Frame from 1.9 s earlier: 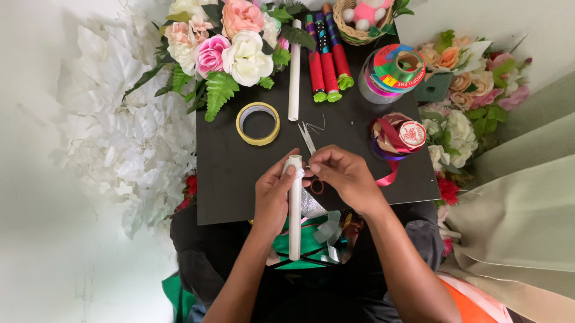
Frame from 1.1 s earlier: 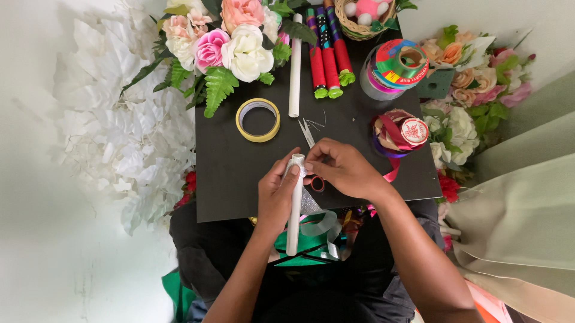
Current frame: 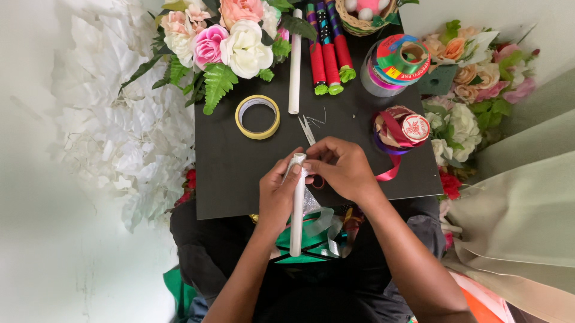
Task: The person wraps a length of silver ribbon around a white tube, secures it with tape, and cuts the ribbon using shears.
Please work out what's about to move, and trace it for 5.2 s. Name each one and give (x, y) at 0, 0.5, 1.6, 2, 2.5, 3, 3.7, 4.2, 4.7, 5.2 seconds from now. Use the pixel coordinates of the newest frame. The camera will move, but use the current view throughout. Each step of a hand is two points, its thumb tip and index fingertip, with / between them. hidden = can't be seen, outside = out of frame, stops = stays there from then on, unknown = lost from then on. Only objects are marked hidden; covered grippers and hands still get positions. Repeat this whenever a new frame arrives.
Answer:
white paper tube: (296, 205) (297, 211) (293, 200) (299, 200) (333, 147) (314, 158) (307, 163) stops
silver ribbon: (312, 205) (314, 205) (314, 202) (317, 197) (321, 192) (314, 187) (300, 172) stops
yellow tape roll: (257, 118) (257, 118) (257, 118) (257, 118) (257, 118) (257, 118) (254, 119) (260, 123) (244, 125) (239, 124)
left hand: (300, 165)/(301, 148) (302, 168)/(307, 149) (284, 161)/(282, 141) (285, 158)/(280, 140) (277, 170)/(271, 153) (238, 152)/(234, 145) (236, 143)/(234, 136) (242, 145)/(240, 146) (228, 153)/(227, 155) (231, 154)/(227, 157)
right hand: (305, 166)/(306, 155) (307, 167)/(306, 158) (321, 177)/(320, 167) (301, 206)/(306, 188) (342, 162)/(353, 149) (332, 145)/(341, 131) (257, 140)/(251, 135) (260, 144)/(255, 138) (248, 143)/(244, 140) (290, 161)/(291, 151)

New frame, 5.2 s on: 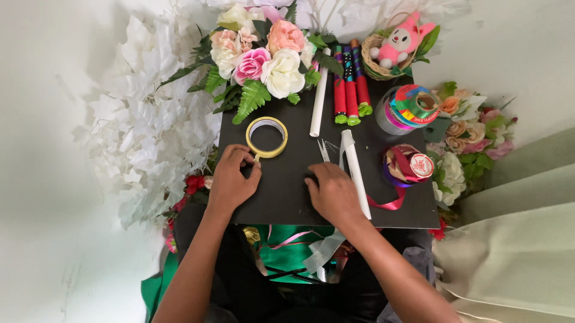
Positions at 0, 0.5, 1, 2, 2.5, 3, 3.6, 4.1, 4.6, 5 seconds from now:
scissors with black and red handles: (326, 160) (326, 177) (325, 167) (320, 194) (322, 220) (357, 217) (349, 221) (365, 202) stops
left hand: (255, 164)/(251, 165) (250, 161)/(244, 161) (248, 159)/(244, 154) (322, 222)/(317, 217) (317, 218)/(315, 211) (315, 230)/(319, 228) (296, 193)/(294, 180) (325, 232)/(327, 208) (332, 267)/(339, 235) (330, 244)/(327, 224)
right hand: (308, 178)/(310, 169) (324, 180)/(332, 177) (326, 173)/(326, 166) (320, 196)/(316, 198) (324, 226)/(327, 235) (358, 222)/(360, 231) (346, 227)/(347, 231) (365, 207)/(359, 201) (360, 206)/(352, 202) (358, 203)/(350, 204)

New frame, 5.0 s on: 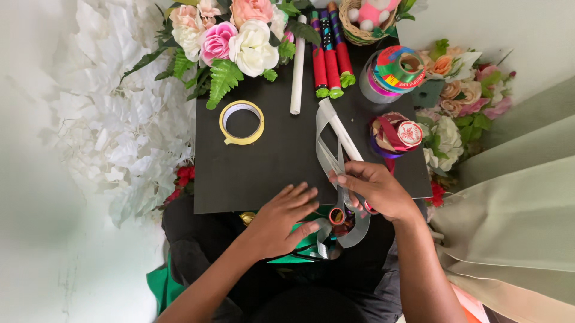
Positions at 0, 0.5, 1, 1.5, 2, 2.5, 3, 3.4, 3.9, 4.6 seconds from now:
yellow tape roll: (242, 123) (242, 123) (242, 123) (242, 123) (242, 123) (242, 123) (242, 123) (240, 124) (247, 131) (254, 142)
scissors with black and red handles: (341, 178) (310, 199) (349, 200) (308, 195) (294, 194) (289, 198) (296, 188) (291, 190) (284, 165) (280, 123)
left hand: (315, 223)/(312, 203) (301, 174)/(302, 175) (324, 218)/(312, 185) (307, 186)/(302, 184) (286, 176)/(289, 184) (283, 178)/(282, 189) (245, 157)/(247, 156) (225, 144)/(223, 144) (235, 144)/(235, 148) (237, 147)/(240, 146)
right hand: (339, 178)/(332, 180) (312, 205)/(310, 213) (349, 198)/(344, 207) (313, 201)/(307, 206) (316, 228)/(291, 209) (309, 232)/(289, 216) (304, 220)/(291, 206) (301, 217)/(288, 204) (285, 196)/(280, 174) (273, 151)/(269, 133)

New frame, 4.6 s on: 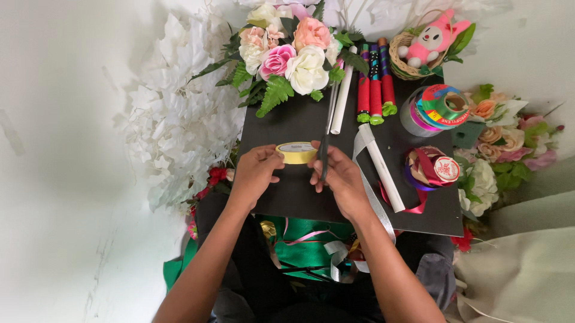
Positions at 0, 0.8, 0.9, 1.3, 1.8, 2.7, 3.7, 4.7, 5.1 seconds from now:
yellow tape roll: (296, 153) (298, 156) (297, 155) (301, 149) (307, 151) (309, 153) (306, 137) (286, 130) (286, 129)
scissors with black and red handles: (325, 139) (304, 102) (305, 101) (311, 137) (312, 195) (305, 182) (315, 180) (335, 175) (332, 182)
left hand: (282, 154)/(283, 154) (280, 159)/(285, 164) (279, 157)/(284, 164) (278, 154)/(282, 161) (283, 155)/(285, 161) (281, 156)/(286, 162) (277, 149)/(279, 152) (268, 145)/(268, 149) (266, 135)/(265, 141)
right hand: (315, 163)/(312, 147) (292, 133)/(300, 121) (292, 132)/(299, 120) (311, 170)/(305, 161) (320, 220)/(311, 220) (308, 205)/(305, 204) (325, 204)/(315, 203) (339, 199)/(328, 194) (336, 206)/(327, 201)

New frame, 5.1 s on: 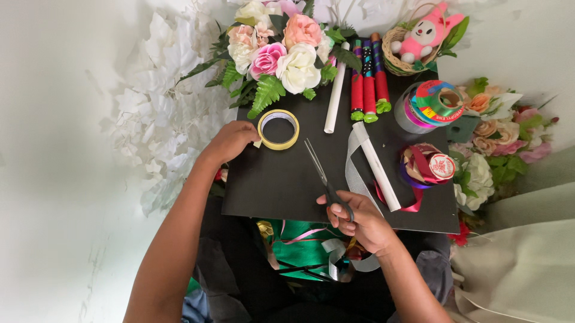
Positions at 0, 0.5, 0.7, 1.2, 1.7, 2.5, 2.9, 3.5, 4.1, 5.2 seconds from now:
scissors with black and red handles: (325, 183) (323, 184) (323, 184) (322, 184) (312, 183) (287, 181) (286, 178) (284, 183) (274, 168) (273, 166)
left hand: (258, 136)/(258, 141) (260, 135)/(253, 143) (262, 135)/(252, 142) (264, 134)/(255, 139) (262, 130)/(257, 137) (242, 142)/(242, 152) (234, 140)/(240, 151) (245, 142)/(248, 146) (249, 142)/(251, 146) (250, 143)/(253, 145)
right hand: (330, 207)/(321, 202) (329, 209)/(319, 206) (328, 209)/(319, 206) (327, 208)/(318, 205) (316, 209)/(310, 205) (295, 206)/(298, 196) (304, 197)/(304, 181) (290, 202)/(295, 197) (279, 184)/(286, 187) (276, 184)/(282, 183)

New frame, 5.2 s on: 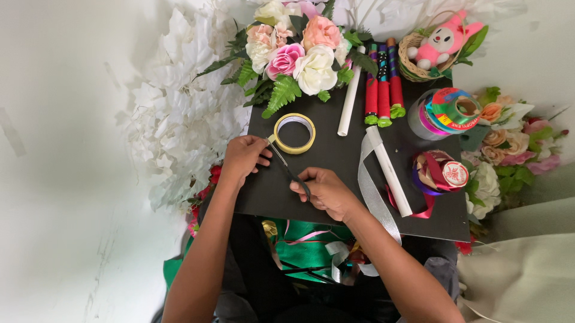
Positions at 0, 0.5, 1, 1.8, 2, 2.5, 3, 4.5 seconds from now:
scissors with black and red handles: (287, 168) (284, 169) (276, 169) (278, 176) stops
left hand: (266, 143)/(267, 146) (255, 140)/(259, 145) (242, 136)/(253, 144) (274, 138)/(288, 147) (275, 139)/(288, 148) (279, 146)/(286, 150) (276, 155)/(285, 154) (260, 149)/(269, 153)
right hand: (290, 185)/(296, 185) (285, 191)/(292, 185) (284, 188)/(293, 176) (295, 149)/(294, 151) (295, 149)/(294, 152) (301, 149)/(300, 148) (291, 145)/(289, 140) (295, 140)/(296, 136)

